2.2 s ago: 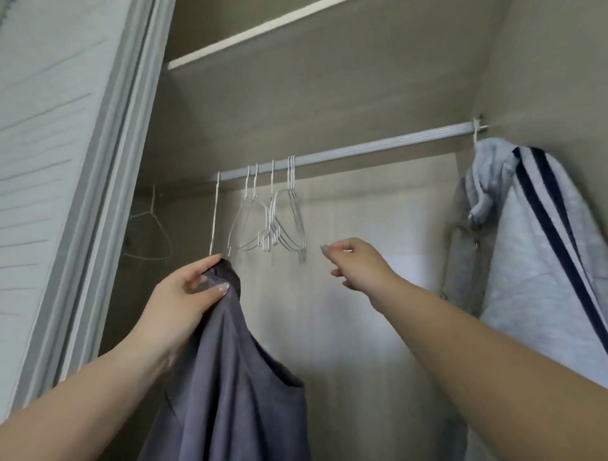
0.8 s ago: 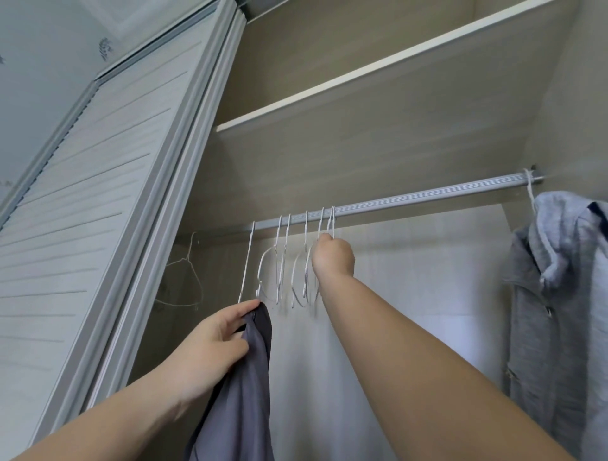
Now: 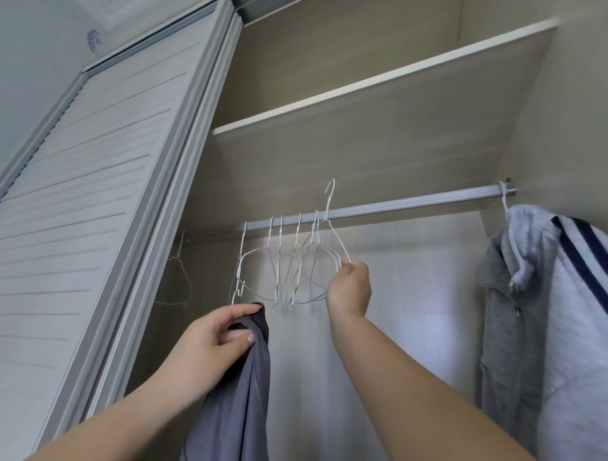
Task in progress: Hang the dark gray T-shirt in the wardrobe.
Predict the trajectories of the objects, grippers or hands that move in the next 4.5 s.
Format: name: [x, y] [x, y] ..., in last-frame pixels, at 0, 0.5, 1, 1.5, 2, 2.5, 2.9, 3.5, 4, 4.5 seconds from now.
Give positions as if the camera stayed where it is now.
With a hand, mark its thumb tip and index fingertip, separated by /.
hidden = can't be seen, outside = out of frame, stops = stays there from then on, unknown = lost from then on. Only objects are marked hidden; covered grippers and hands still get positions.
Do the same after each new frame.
dark gray T-shirt: [234, 399] outside outside hidden outside hidden hidden hidden hidden hidden
white wire hanger: [323, 261] [337, 338] [383, 427] [422, 382] [418, 438] outside outside outside outside outside
left hand: [246, 339]/[260, 311] [250, 381]/[265, 364] outside outside outside outside outside outside outside outside
right hand: [351, 263]/[344, 266] [389, 363]/[371, 357] outside [577, 438]/[530, 405] outside outside outside unknown

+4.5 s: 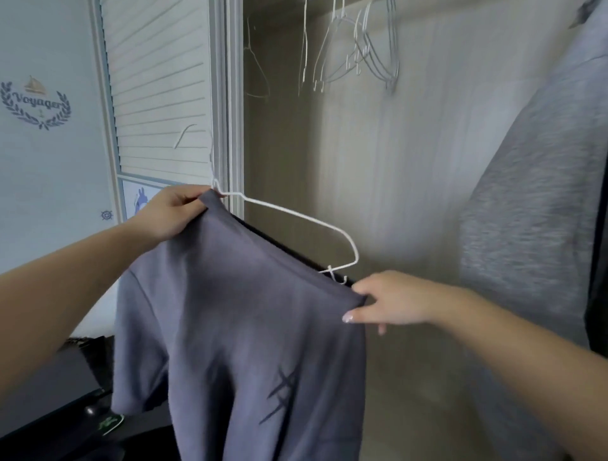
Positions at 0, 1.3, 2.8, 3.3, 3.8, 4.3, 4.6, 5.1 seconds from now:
dark gray T-shirt: [242, 337] [314, 356] [381, 304] [442, 228] [519, 115] [565, 92] [581, 94] [525, 136]
white wire hanger: [252, 214] [318, 201] [381, 196] [453, 107] outside outside outside outside
left hand: [206, 200]/[223, 208] [243, 218]/[262, 209] [351, 221]/[354, 222] [451, 154]/[460, 146] [504, 22]/[523, 13] outside outside [530, 21]/[537, 13]
right hand: [339, 321]/[357, 317] [376, 242]/[380, 241] [401, 206]/[395, 215] [465, 128]/[461, 128] outside outside outside outside

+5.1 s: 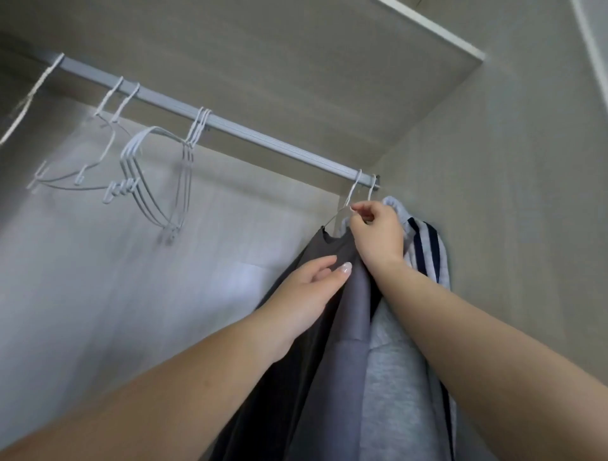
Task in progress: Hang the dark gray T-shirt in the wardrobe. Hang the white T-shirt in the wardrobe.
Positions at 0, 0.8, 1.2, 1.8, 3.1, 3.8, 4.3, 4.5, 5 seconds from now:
dark gray T-shirt: [318, 366] [352, 419] stops

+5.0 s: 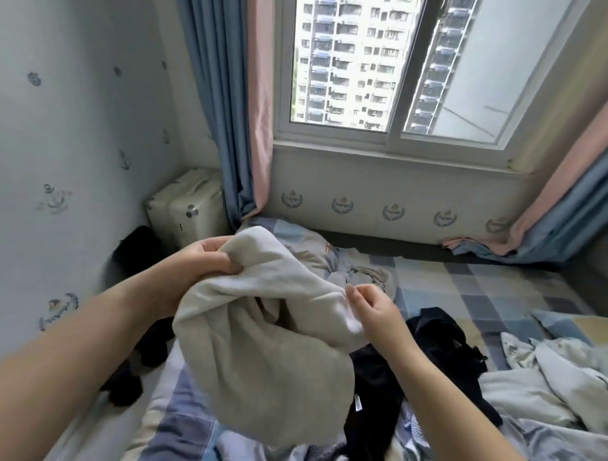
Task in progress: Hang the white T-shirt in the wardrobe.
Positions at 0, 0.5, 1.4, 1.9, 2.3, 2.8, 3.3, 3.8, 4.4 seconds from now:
white T-shirt with red lettering: [271, 337] [263, 329] outside hidden hidden hidden hidden hidden hidden
left hand: [235, 275]/[257, 261] [191, 279]/[232, 255] unknown
right hand: [344, 285]/[342, 298] [381, 275]/[385, 249] unknown

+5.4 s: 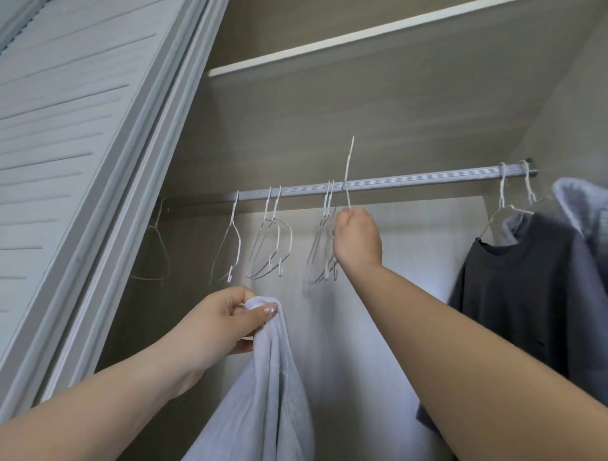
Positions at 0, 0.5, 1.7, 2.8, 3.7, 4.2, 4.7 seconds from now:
white T-shirt with red lettering: [261, 399] outside hidden hidden hidden hidden hidden
white wire hanger: [348, 214] [412, 274] hidden hidden hidden hidden hidden
left hand: [274, 305]/[268, 320] [312, 376]/[306, 384] unknown
right hand: [350, 207]/[341, 220] [424, 279]/[407, 282] unknown

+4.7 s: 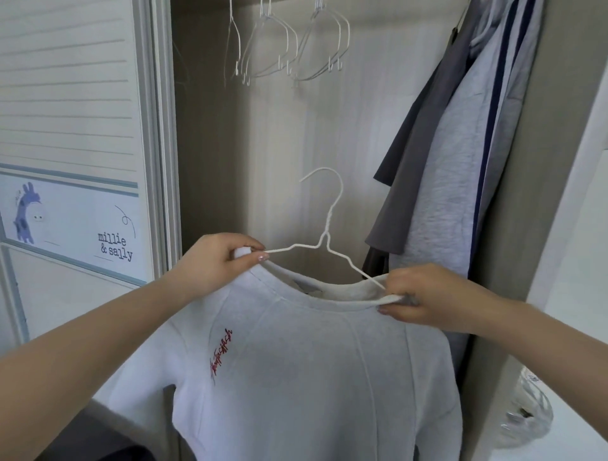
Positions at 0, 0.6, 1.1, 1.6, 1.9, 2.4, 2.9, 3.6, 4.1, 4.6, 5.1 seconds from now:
white T-shirt with red lettering: [309, 375] [306, 359] [341, 275] [355, 179] [382, 133] [426, 110] [428, 109] [395, 132] [395, 132] hidden hidden
white wire hanger: [325, 252] [320, 223] [331, 165] [352, 74] [377, 15] outside [437, 9] [414, 25] hidden hidden hidden
left hand: [266, 253]/[269, 255] [268, 222]/[235, 244] [317, 175]/[311, 172] [376, 127]/[377, 119] [391, 62]/[402, 52] [420, 49]/[432, 40] [436, 77]/[447, 70] [363, 152]/[365, 146] [267, 330]/[266, 319] outside unknown
right hand: [376, 307]/[395, 306] [370, 283]/[359, 262] [363, 208]/[352, 197] [379, 99]/[375, 90] [393, 27]/[396, 36] [443, 1]/[452, 2] [459, 14]/[458, 19] [373, 135]/[364, 120] [304, 308]/[301, 293] outside unknown

